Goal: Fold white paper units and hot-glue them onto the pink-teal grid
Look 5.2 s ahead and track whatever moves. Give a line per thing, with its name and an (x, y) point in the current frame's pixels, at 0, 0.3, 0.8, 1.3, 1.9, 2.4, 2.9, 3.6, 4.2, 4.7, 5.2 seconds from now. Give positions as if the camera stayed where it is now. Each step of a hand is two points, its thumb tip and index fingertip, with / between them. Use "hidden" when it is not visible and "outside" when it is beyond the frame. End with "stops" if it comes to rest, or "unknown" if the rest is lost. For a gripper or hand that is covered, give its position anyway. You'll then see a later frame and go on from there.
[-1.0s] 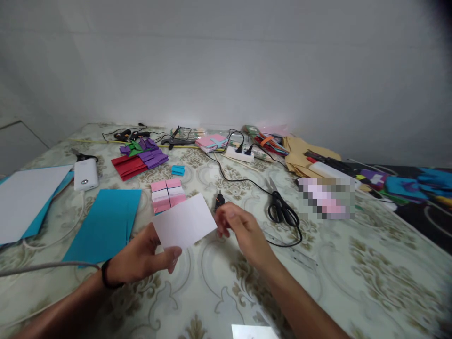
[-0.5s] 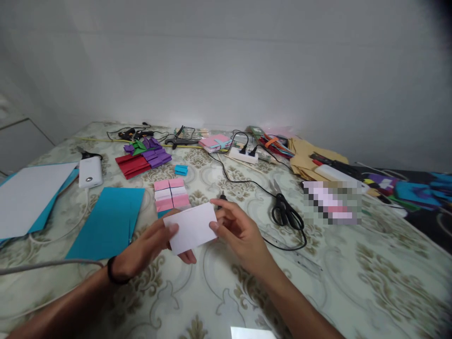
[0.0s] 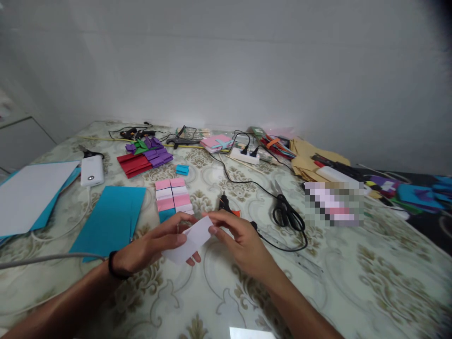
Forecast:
small white paper sheet: (189, 241) (196, 231) (198, 225) (196, 233) (198, 238) (186, 230) (187, 245) (182, 257) (185, 240) (170, 216) (192, 232)
left hand: (188, 235)/(199, 227) (193, 251)/(196, 216) (183, 223)/(190, 206) (185, 224)/(187, 224) (187, 229)/(191, 229) (188, 222)/(187, 217) (194, 241)/(193, 247) (193, 260)/(183, 265) (194, 237)/(188, 247) (180, 212)/(181, 216) (194, 231)/(201, 233)
right hand: (209, 226)/(200, 217) (198, 245)/(205, 201) (205, 225)/(200, 228) (211, 228)/(203, 226) (216, 222)/(206, 228) (197, 239)/(196, 237) (194, 247)/(205, 260) (209, 233)/(216, 246) (192, 248)/(200, 258) (198, 247)/(202, 251) (186, 249)/(205, 245)

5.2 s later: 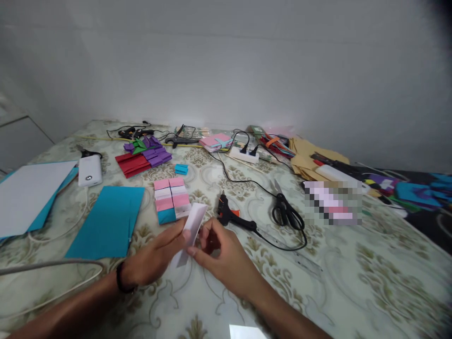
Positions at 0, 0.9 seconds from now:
small white paper sheet: (191, 233) (193, 263)
right hand: (185, 249)/(204, 246) (199, 234)/(198, 229)

